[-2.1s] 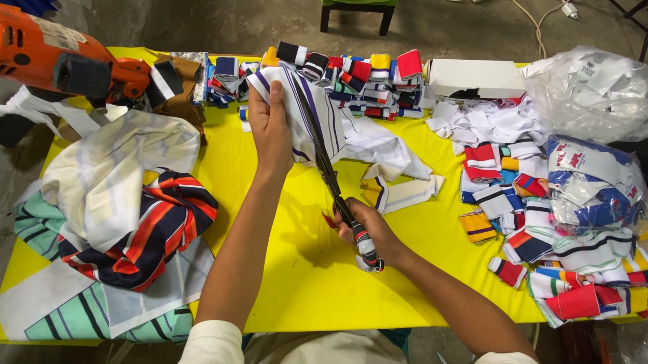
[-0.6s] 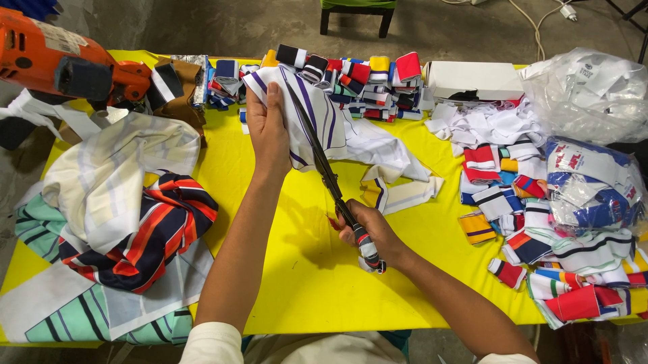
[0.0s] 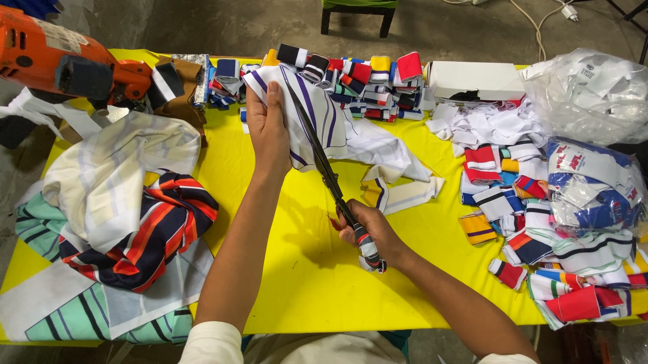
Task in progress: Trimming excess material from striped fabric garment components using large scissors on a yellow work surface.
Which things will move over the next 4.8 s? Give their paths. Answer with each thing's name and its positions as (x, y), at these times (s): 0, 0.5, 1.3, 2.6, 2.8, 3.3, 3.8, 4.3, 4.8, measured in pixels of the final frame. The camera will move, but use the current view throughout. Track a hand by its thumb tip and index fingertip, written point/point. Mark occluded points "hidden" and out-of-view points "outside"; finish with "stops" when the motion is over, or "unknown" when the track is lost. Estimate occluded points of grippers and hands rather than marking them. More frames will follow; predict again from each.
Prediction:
left hand: (270, 87)/(259, 71) (272, 87)/(259, 70) (271, 89)/(256, 72) (278, 90)/(274, 73) (280, 91)/(273, 74) (276, 90)/(269, 73) (276, 90)/(266, 74) (269, 92)/(267, 75) (266, 90)/(262, 72)

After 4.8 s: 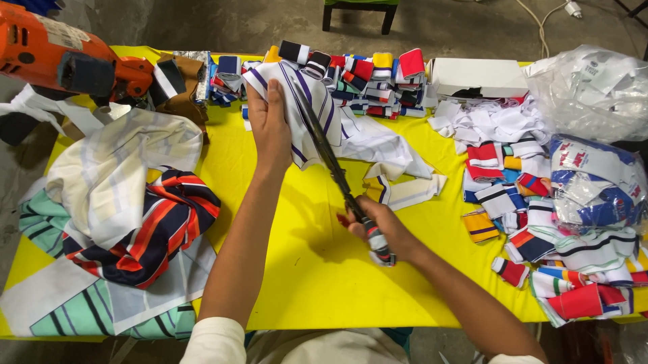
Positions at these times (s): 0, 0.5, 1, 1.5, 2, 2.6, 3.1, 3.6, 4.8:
large black scissors with cloth-wrapped handles: (341, 182) (349, 229) stops
white fabric with purple stripes: (326, 122) (313, 125) (308, 122) (337, 140) (358, 153) (355, 109) (347, 141) (345, 148) (350, 156)
left hand: (267, 89)/(263, 72) (263, 76)/(250, 67) (244, 72)/(246, 76) (294, 101)/(290, 99) (346, 157)/(352, 140) (288, 111)/(290, 100) (293, 129)/(298, 125) (295, 137)/(297, 142) (296, 130)/(307, 135)
right hand: (345, 225)/(351, 223) (393, 264)/(384, 234) (378, 168)/(379, 148) (418, 153)/(425, 152) (363, 169)/(357, 142) (409, 121)/(417, 138) (394, 156)/(394, 148) (396, 147)/(395, 143) (417, 163)/(411, 154)

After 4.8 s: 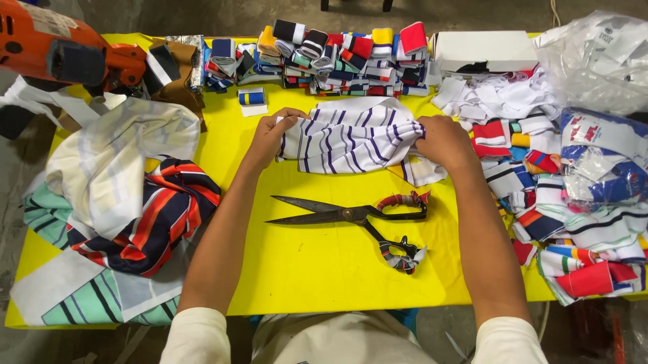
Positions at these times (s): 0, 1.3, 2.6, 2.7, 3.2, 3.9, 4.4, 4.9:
large black scissors with cloth-wrapped handles: (348, 214) (348, 214) (365, 213) (366, 215) (374, 214) (371, 217) (352, 184) (344, 162)
white fabric with purple stripes: (351, 139) (359, 124) (365, 124) (365, 123) (363, 119) (369, 116) (355, 108) (352, 114)
left hand: (295, 113)/(307, 118) (298, 98)/(297, 107) (317, 145)/(295, 108) (316, 142)/(296, 108) (317, 133)/(299, 98) (335, 133)/(306, 89) (325, 121)/(290, 66) (332, 114)/(297, 71)
right hand: (421, 143)/(415, 135) (424, 135)/(418, 133) (410, 241)/(382, 207) (402, 245)/(379, 216) (411, 277)/(376, 259) (390, 276)/(363, 244) (350, 232)/(346, 215) (344, 210)/(341, 191)

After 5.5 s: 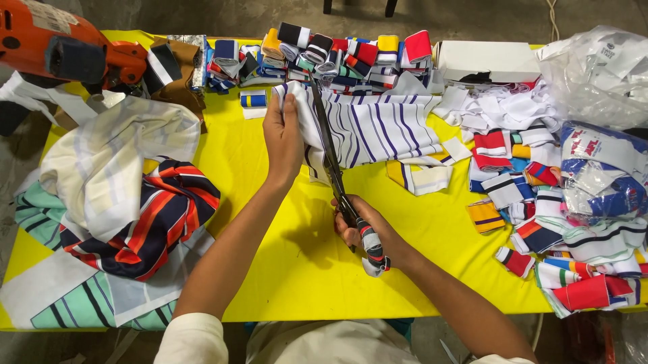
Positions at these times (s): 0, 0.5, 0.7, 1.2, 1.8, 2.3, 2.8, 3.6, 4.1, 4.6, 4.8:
left hand: (286, 95)/(297, 94) (277, 104)/(285, 93) (274, 105)/(281, 90) (265, 100)/(265, 83) (283, 96)/(264, 75) (292, 104)/(294, 91) (268, 82)/(281, 87) (286, 86)/(290, 91) (294, 101)/(270, 74) (308, 111)/(279, 83) (308, 109)/(280, 82)
right hand: (337, 231)/(332, 205) (344, 242)/(327, 221) (349, 247)/(328, 223) (338, 227)/(331, 226) (347, 204)/(328, 212) (348, 234)/(333, 208) (331, 254)/(328, 214) (329, 247)/(328, 211) (345, 246)/(329, 215) (352, 247)/(331, 204) (347, 247)/(334, 202)

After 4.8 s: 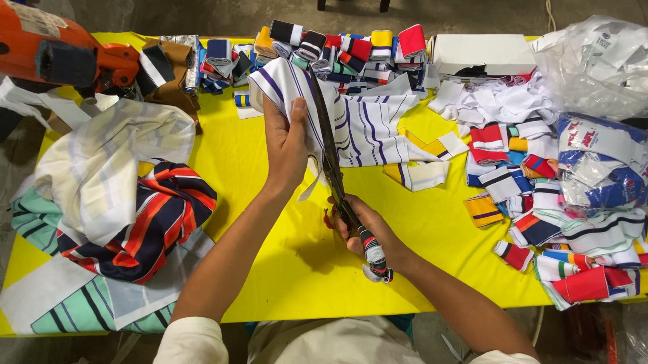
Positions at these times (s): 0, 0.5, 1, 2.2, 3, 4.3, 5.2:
large black scissors with cloth-wrapped handles: (335, 182) (335, 182) (335, 180) (335, 179) (335, 180) (366, 204) (349, 225)
white fabric with purple stripes: (342, 121) (341, 121) (339, 122) (336, 121) (335, 121) (326, 117) (323, 126)
left hand: (300, 107)/(272, 80) (302, 110)/(274, 80) (292, 108)/(268, 79) (285, 109)/(261, 81) (285, 112)/(260, 84) (248, 64)/(251, 60) (272, 80)/(248, 70)
right hand: (343, 244)/(329, 200) (336, 241)/(332, 201) (335, 234)/(331, 203) (335, 228)/(332, 209) (337, 226)/(333, 209) (381, 253)/(377, 225) (366, 160)/(372, 138)

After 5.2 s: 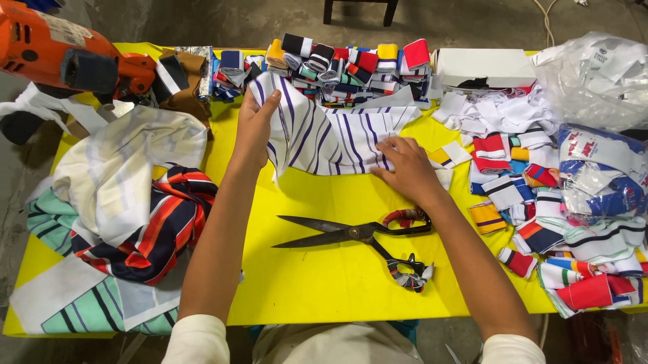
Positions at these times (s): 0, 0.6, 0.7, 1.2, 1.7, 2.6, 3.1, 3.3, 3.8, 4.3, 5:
white fabric with purple stripes: (329, 134) (352, 133) (349, 134) (344, 134) (343, 132) (342, 141) (338, 138) (339, 144) (333, 140) (332, 138) (326, 123)
left hand: (282, 91)/(258, 81) (303, 129)/(301, 135) (300, 122)/(296, 135) (294, 134)/(294, 131) (302, 127)/(289, 125) (293, 130)/(286, 125) (281, 125)/(282, 119) (290, 135)/(289, 126) (281, 128)/(283, 129) (282, 125)/(279, 128) (258, 121)/(273, 114)
right hand: (371, 169)/(377, 148) (432, 130)/(432, 115) (398, 140)/(410, 121) (396, 140)/(402, 123) (385, 153)/(389, 139) (364, 177)/(374, 168) (367, 158)/(377, 137) (368, 175)/(376, 150) (379, 154)/(369, 143) (394, 146)/(380, 129) (382, 113)/(373, 122)

